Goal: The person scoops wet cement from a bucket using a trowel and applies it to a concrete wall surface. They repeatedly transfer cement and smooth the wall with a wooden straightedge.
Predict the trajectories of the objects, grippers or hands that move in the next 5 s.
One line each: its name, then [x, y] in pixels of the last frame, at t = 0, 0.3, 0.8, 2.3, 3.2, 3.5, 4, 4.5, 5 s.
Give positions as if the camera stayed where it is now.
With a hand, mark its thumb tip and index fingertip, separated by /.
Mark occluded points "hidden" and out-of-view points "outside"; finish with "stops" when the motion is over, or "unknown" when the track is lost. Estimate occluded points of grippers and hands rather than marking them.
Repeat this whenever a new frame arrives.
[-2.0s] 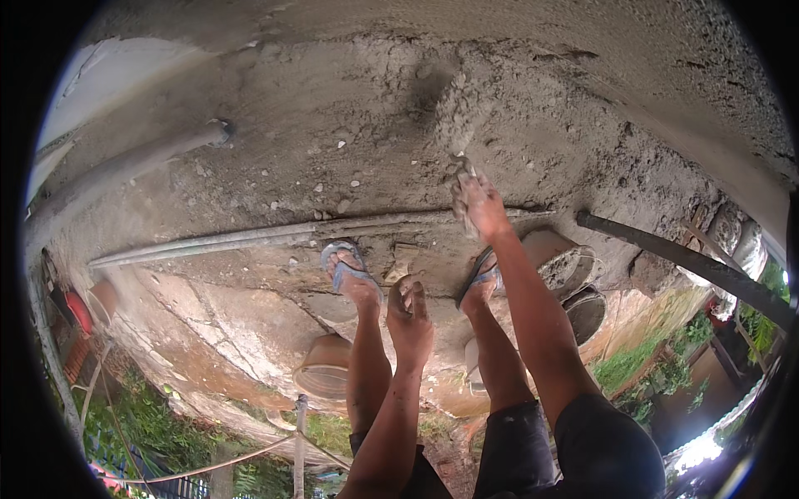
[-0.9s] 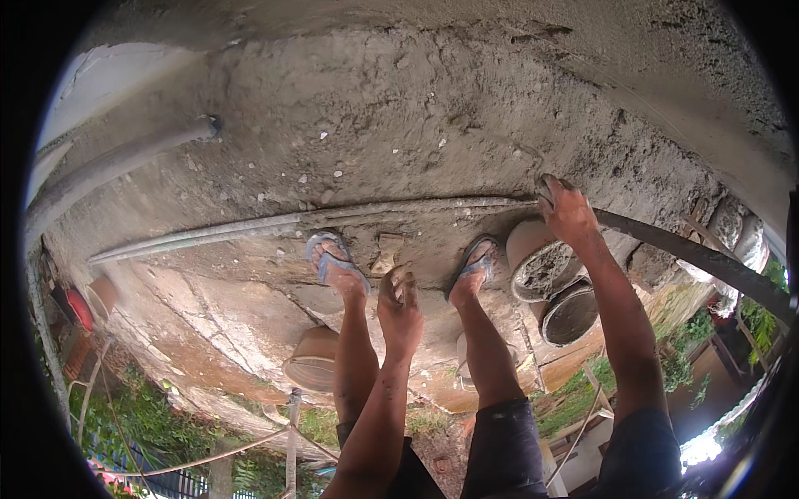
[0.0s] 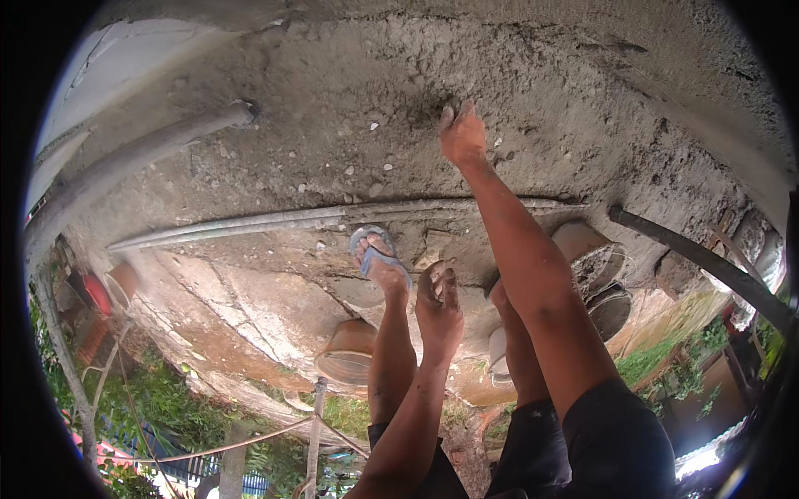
metal trowel with oval blade: [452, 95] [488, 101] [613, 298] [412, 53] [611, 313] [582, 279] [469, 173] [460, 70] [447, 102]
left hand: [451, 274]/[439, 264] [459, 275]/[446, 266] [474, 276]/[461, 267] [454, 276]/[447, 266] [469, 287]/[460, 275] [480, 276]/[468, 265] [443, 267]/[439, 258] [443, 261]/[441, 254] [442, 260]/[439, 252]
right hand: [447, 110]/[467, 105] [496, 140]/[504, 135] [597, 331]/[604, 324] [460, 74]/[470, 64] [622, 332]/[626, 335] [588, 289]/[594, 288] [511, 202]/[519, 183] [478, 77]/[492, 64] [477, 114]/[487, 99]

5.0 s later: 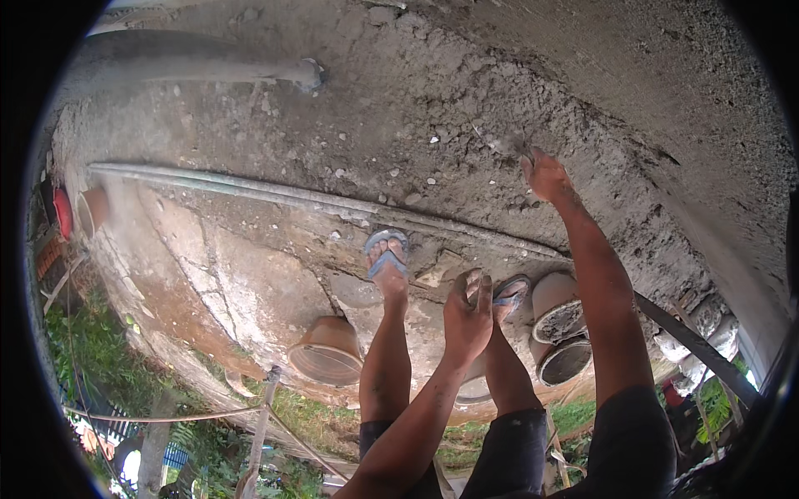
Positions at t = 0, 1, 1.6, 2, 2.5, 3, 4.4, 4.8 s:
metal trowel with oval blade: [502, 143] [447, 72] [582, 280] [567, 327] [559, 250] [369, 84] [468, 149] [579, 375]
left hand: [487, 282]/[477, 274] [504, 282]/[488, 272] [497, 298]/[486, 289] [511, 302]/[499, 293] [499, 298]/[486, 287] [483, 277]/[471, 268] [466, 280]/[447, 267] [490, 324]/[474, 308]
right hand: [527, 164]/[535, 153] [463, 82]/[474, 73] [598, 322]/[605, 314] [577, 346]/[576, 343] [580, 301]/[586, 287] [407, 98]/[415, 85] [501, 207]/[513, 188] [578, 404]/[584, 401]

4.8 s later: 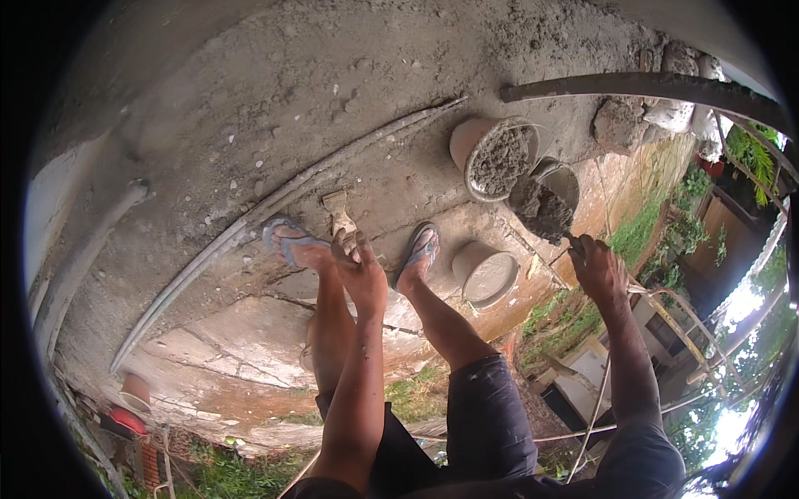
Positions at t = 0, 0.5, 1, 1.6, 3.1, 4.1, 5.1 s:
metal trowel with oval blade: [547, 215] [545, 183] [518, 189] [516, 167] [536, 293] [544, 243] [525, 173]
orange cement-stained bucket: [311, 334] [311, 334] [311, 334] [336, 366] [530, 187] [503, 170] [402, 232]
left hand: [364, 238]/[347, 233] [408, 257]/[386, 252] [384, 270]/[378, 263] [359, 334]/[349, 347] [536, 210]/[520, 211] [486, 195]/[482, 194] [372, 277]/[362, 266]
right hand: [570, 248]/[578, 240] [560, 190]/[557, 186] [525, 192]/[514, 179] [544, 177]/[549, 170] [532, 332]/[534, 319] [542, 288]/[544, 278] [529, 203]/[522, 199]

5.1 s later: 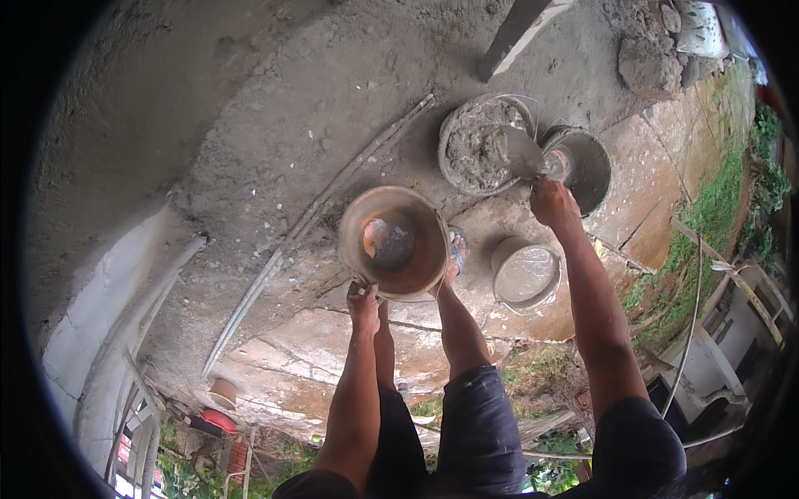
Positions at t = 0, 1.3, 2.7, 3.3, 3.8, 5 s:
metal trowel with oval blade: [522, 153] [502, 147] [493, 155] [493, 152] [490, 157] hidden
left hand: [377, 284]/[370, 275] [396, 305]/[384, 295] [397, 318]/[383, 306] [359, 324]/[348, 314] [337, 374]/[326, 368] [333, 445]/[329, 440]
right hand: [532, 187]/[528, 184] [517, 184]/[519, 178] [479, 194]/[487, 194] [485, 189]/[490, 184] [514, 203]/[519, 189] unknown

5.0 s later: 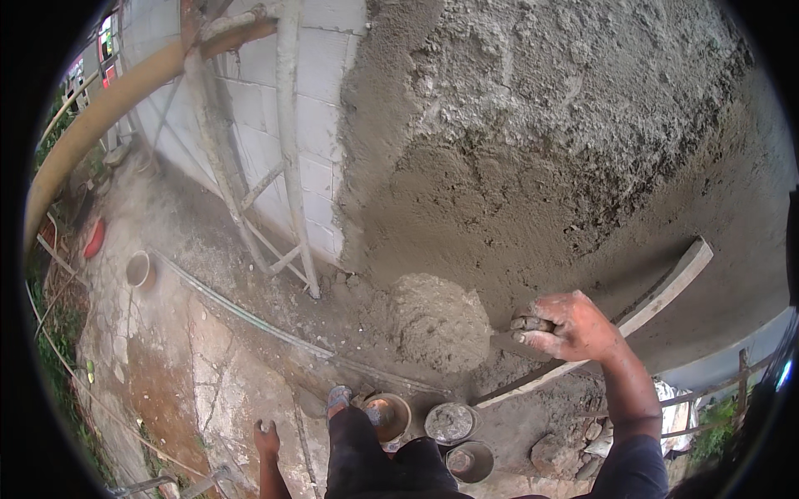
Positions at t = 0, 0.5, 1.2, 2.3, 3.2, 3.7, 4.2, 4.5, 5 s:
metal trowel with oval blade: [449, 324] [726, 256] [455, 426] [492, 409] [681, 111] [522, 434] [438, 427] [438, 428] [468, 430]
left hand: [269, 425]/[254, 421] [270, 466]/[263, 467] [251, 485]/[239, 481] [287, 462]/[274, 458] [274, 463]/[265, 461] [279, 388]/[276, 385] [213, 461]/[209, 453] [216, 455]/[208, 452] [265, 453]/[253, 447]
right hand: [518, 340]/[516, 317] [717, 304]/[710, 305] [447, 442]/[453, 443] [500, 430]/[506, 428] [699, 170]/[690, 177] [531, 456]/[529, 455] [436, 437]/[440, 440] [434, 439]/[437, 441] [476, 448]/[482, 448]

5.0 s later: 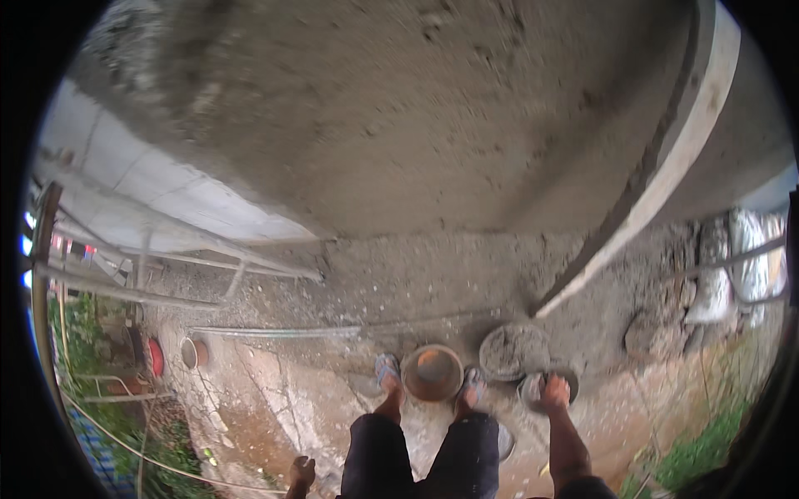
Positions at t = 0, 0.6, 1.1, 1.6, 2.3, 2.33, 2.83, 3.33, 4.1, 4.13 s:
metal trowel with oval blade: [533, 354] outside hidden [593, 413] [527, 348] [524, 348] [511, 344] [519, 353] [523, 347] [530, 344]
left hand: [320, 452]/[312, 449] [336, 439]/[331, 437] [324, 448]/[324, 448] [275, 362]/[276, 356] [296, 479]/[293, 479] [298, 480]/[296, 478] [296, 468]/[295, 467] [295, 470]/[296, 469] [297, 456]/[295, 461] [301, 456]/[299, 461]

